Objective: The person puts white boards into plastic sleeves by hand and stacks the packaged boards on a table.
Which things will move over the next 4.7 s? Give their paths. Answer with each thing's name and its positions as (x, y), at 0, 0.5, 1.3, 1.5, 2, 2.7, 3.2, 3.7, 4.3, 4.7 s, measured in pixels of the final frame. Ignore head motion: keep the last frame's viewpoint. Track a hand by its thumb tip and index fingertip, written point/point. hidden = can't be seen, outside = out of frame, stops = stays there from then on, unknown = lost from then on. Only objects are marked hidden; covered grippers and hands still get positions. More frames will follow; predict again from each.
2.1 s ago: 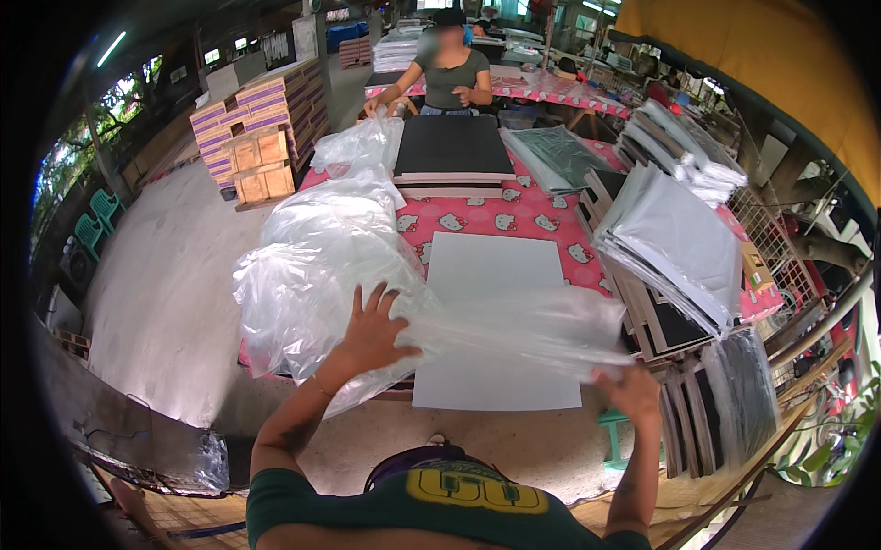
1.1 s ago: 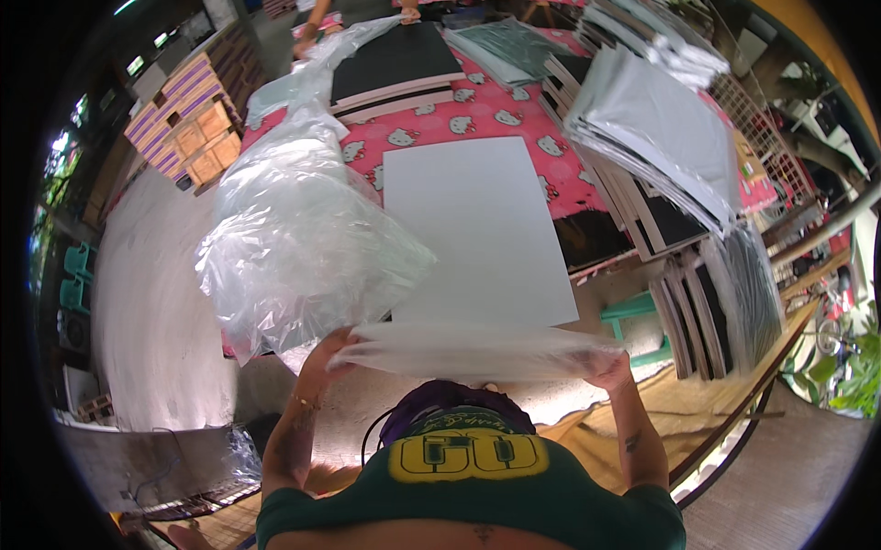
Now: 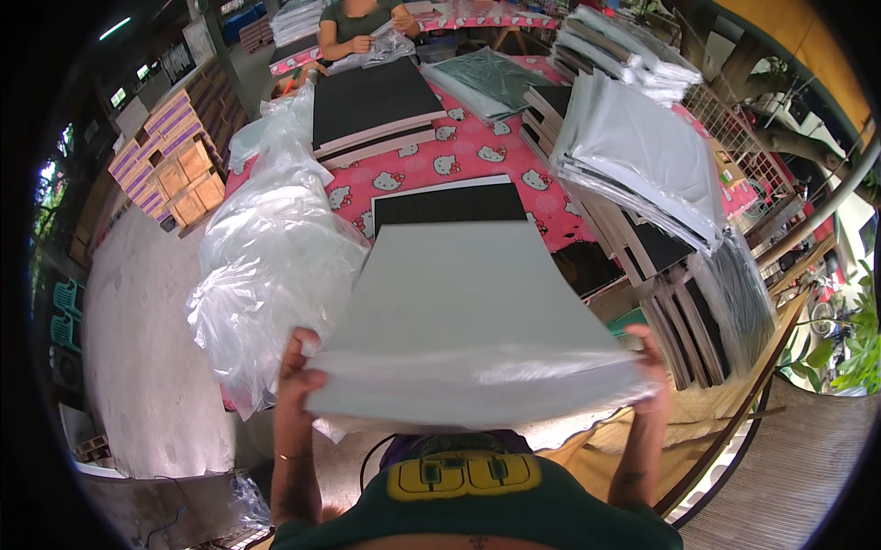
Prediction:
white and black board: (465, 309) (469, 148) (640, 117) (667, 153) (649, 145) (635, 153) stops
clear plastic sleeve: (475, 385) (469, 117) (645, 97) (671, 136) (650, 130) (639, 139) stops
clear plastic sleeve: hidden hidden hidden hidden hidden hidden (294, 318) (275, 287) (296, 273) (338, 237)
left hand: (319, 367)/(311, 341) (325, 187)/(330, 185) (543, 128)/(538, 109) (596, 157)/(593, 137) (578, 137)/(574, 135) (460, 263)/(454, 245) (272, 317)/(264, 314) (278, 289)/(261, 277) (238, 254)/(246, 267) (166, 243)/(168, 239)
right hand: (635, 356)/(633, 319) (597, 180)/(591, 170) (713, 219)/(724, 201) (739, 222)/(742, 227) (709, 215)/(717, 208) (643, 203)/(655, 192) (344, 373)/(330, 355) (294, 335)/(288, 312) (377, 219)/(369, 217) (576, 226)/(548, 222)

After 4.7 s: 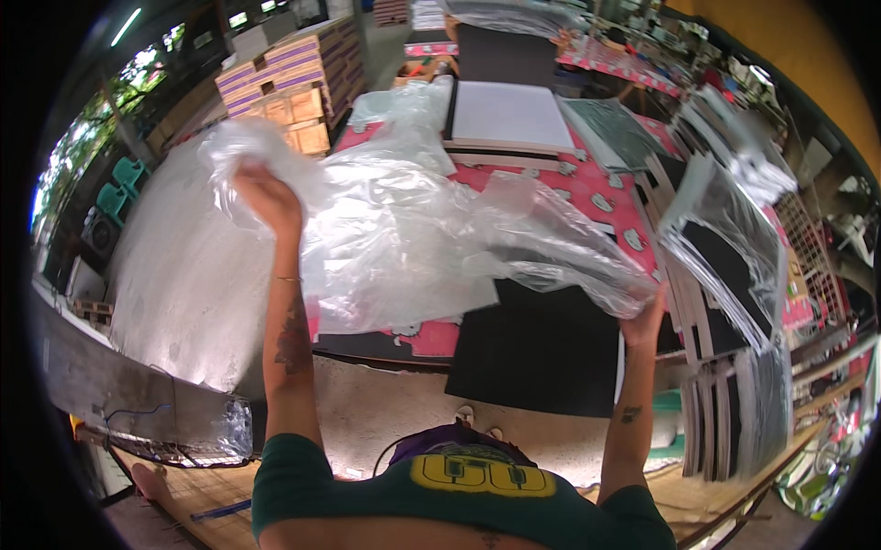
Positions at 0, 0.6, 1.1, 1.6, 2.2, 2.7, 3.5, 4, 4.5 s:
clear plastic sleeve: (461, 227) (573, 354) (608, 314) (587, 351) (579, 371) (649, 405) (645, 392) (602, 414) (545, 428)
left hand: (278, 168)/(280, 165) (554, 325)/(557, 312) (536, 257)/(523, 240) (530, 310)/(521, 310) (487, 298)/(499, 277) (603, 354)/(641, 333) (476, 415)/(479, 383) (448, 322)/(461, 345) (406, 371)/(401, 376)
right hand: (657, 287)/(634, 277) (564, 347)/(567, 324) (604, 323)/(601, 315) (590, 358)/(581, 336) (620, 358)/(627, 360) (632, 380)/(641, 376) (731, 358)/(707, 347) (642, 413)/(615, 407) (593, 457)/(580, 455)

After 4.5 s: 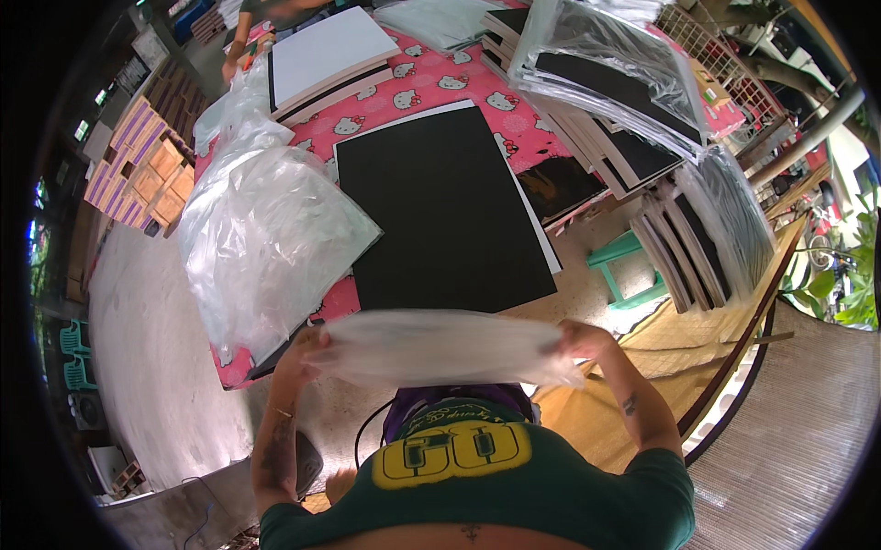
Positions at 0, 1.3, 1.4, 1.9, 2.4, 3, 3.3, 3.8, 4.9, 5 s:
white and black board: (440, 213) (421, 75) (424, 69) (527, 22) (604, 50) (606, 63) stops
clear plastic sleeve: (443, 348) (415, 36) (420, 48) (527, 16) (604, 47) (606, 60) stops
clear plastic sleeve: hidden hidden hidden hidden hidden (255, 249) (273, 236) (389, 213) (430, 240) (423, 229)
left hand: (323, 342)/(322, 348) (301, 139)/(303, 140) (314, 161)/(317, 161) (415, 82)/(413, 77) (514, 57)/(517, 59) (236, 251)/(222, 249) (299, 211)/(293, 200) (340, 203)/(338, 209) (293, 252)/(299, 232) (263, 237)/(253, 199)
right hand: (558, 346)/(545, 348) (561, 88)/(551, 83) (538, 125)/(535, 123) (620, 117)/(626, 115) (674, 113)/(689, 105) (351, 221)/(343, 212) (317, 248)/(316, 248) (448, 212)/(438, 219) (563, 224)/(539, 190) (549, 239)/(533, 182)

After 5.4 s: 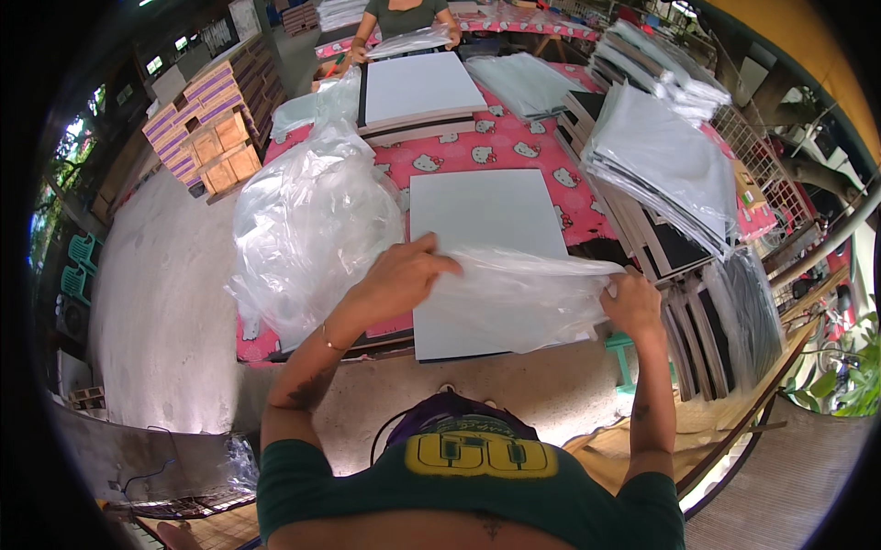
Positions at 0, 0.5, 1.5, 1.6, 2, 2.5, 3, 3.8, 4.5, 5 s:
white and black board: (489, 247) (489, 247) (492, 260) (492, 260) (489, 267) (487, 213) (512, 149) (659, 150) (659, 162) (659, 162)
clear plastic sleeve: (523, 291) (524, 348) (498, 365) (498, 362) (502, 366) (491, 219) (512, 146) (659, 143) (661, 155) (661, 155)
white and black board: hidden hidden hidden hidden hidden (454, 335) (454, 335) (454, 335) (460, 238) (461, 226)
left hand: (442, 276)/(444, 272) (428, 343)/(423, 330) (414, 358)/(412, 340) (418, 362)/(417, 342) (421, 372)/(417, 347) (277, 180)/(302, 149) (418, 215)/(422, 219) (584, 145)/(585, 148) (319, 286)/(306, 256) (368, 246)/(373, 245)
right hand: (604, 293)/(614, 282) (620, 296)/(601, 302) (583, 349)/(596, 329) (579, 347)/(591, 325) (577, 353)/(588, 330) (703, 251)/(689, 214) (580, 267)/(581, 259) (727, 218)/(735, 222) (548, 311)/(556, 310) (406, 272)/(404, 249)

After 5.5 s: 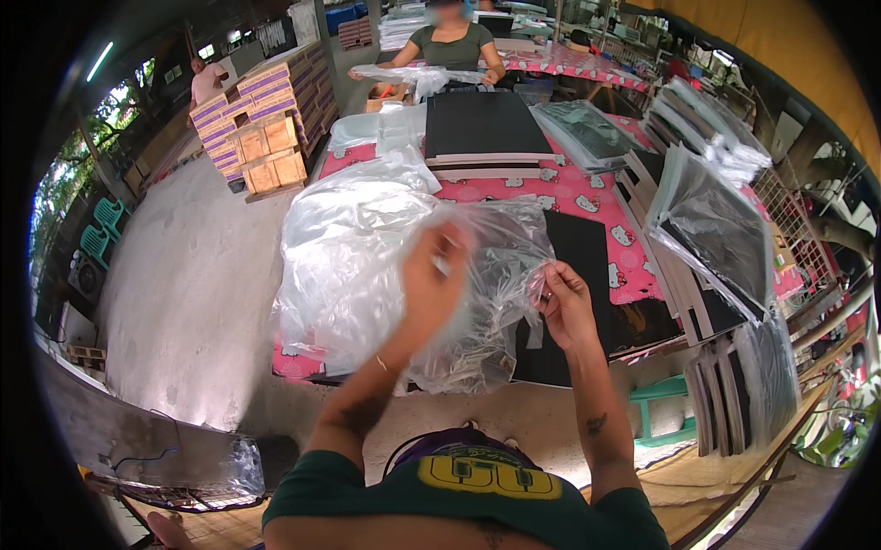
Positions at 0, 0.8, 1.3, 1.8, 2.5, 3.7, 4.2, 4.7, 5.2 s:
white and black board: (557, 296) (557, 296) (557, 296) (557, 296) (557, 296) (557, 296) (552, 291) (566, 314) (579, 203)
clear plastic sleeve: (479, 289) (523, 289) (549, 331) (579, 360) (616, 352) (528, 388) (529, 389) (544, 371) (590, 152)
left hand: (474, 246)/(460, 227) (517, 277)/(494, 250) (464, 303)/(459, 302) (545, 332)/(560, 315) (502, 387)/(508, 372) (441, 359)/(441, 359) (450, 368)/(438, 347) (427, 336)/(430, 323) (447, 178)/(451, 177)
right hand: (550, 271)/(542, 266) (573, 326)/(555, 306) (628, 325)/(616, 310) (643, 330)/(647, 304) (708, 337)/(696, 349) (616, 404)/(613, 389) (602, 402)/(604, 377) (646, 380)/(644, 359) (703, 239)/(697, 222)

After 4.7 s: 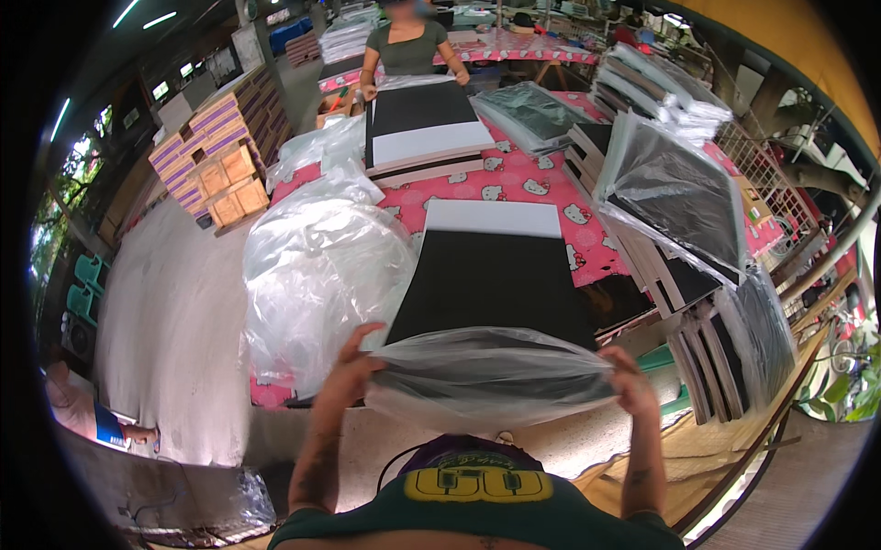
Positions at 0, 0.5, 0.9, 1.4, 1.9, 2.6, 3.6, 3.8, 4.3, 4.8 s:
white and black board: (491, 316) (503, 192) (516, 208) (695, 136) (673, 180) (671, 187) stops
clear plastic sleeve: (489, 374) (509, 136) (519, 189) (694, 124) (671, 176) stops
clear plastic sleeve: hidden hidden hidden hidden hidden (322, 297) (394, 305) (413, 302) (470, 323) (494, 346)
left hand: (370, 352)/(375, 337) (372, 189)/(376, 187) (412, 276)/(409, 272) (598, 181)/(596, 187) (603, 190)/(604, 190) (309, 322)/(294, 293) (301, 201)/(304, 212) (315, 229)/(301, 231) (476, 301)/(468, 306) (408, 321)/(397, 283)
right hand: (611, 367)/(607, 344) (652, 208)/(643, 190) (580, 307)/(582, 301) (747, 245)/(744, 245) (729, 259)/(739, 249) (567, 280)/(570, 267) (480, 321)/(460, 322) (536, 293)/(503, 289) (529, 322)/(524, 319) (580, 331)/(570, 309)

